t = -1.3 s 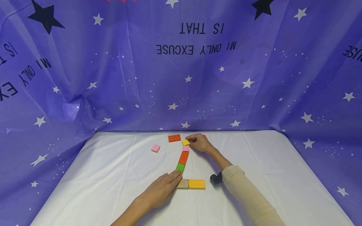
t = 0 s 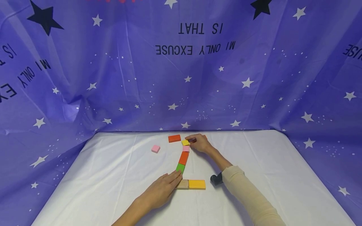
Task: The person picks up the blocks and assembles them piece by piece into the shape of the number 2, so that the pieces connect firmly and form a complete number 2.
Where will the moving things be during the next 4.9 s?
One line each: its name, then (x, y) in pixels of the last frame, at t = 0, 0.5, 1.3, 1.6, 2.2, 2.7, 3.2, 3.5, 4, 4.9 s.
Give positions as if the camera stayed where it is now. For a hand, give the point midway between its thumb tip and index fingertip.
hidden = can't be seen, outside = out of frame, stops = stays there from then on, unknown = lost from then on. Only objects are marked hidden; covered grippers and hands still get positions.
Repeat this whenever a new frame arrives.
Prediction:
small orange block: hidden (202, 138) (202, 138) (203, 138) (203, 138) (203, 137) (202, 138) (202, 138) (197, 135) (188, 134)
right hand: (187, 143) (192, 139) (203, 137) (203, 138) (202, 139) (202, 139) (202, 139) (201, 138) (197, 136) (188, 135)

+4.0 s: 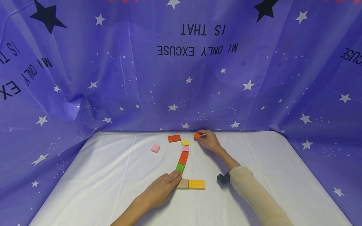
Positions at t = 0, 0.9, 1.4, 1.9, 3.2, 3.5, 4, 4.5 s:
small orange block: (197, 136) (188, 134) (187, 136) (186, 136) (183, 137) stops
right hand: (197, 136) (188, 135) (188, 136) (186, 135) (183, 136) stops

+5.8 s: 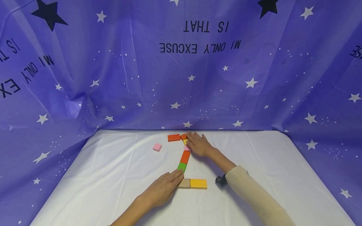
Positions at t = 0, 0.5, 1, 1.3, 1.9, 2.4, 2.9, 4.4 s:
left hand: (179, 182) (180, 182) (180, 179) (181, 175) (178, 139) (175, 136) (172, 136) (169, 136)

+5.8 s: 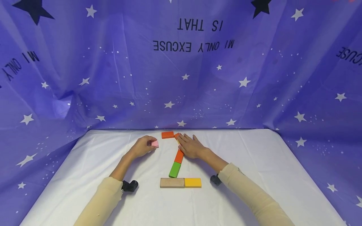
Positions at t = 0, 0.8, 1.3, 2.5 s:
small pink block: (155, 144) (158, 138) (158, 136) hidden

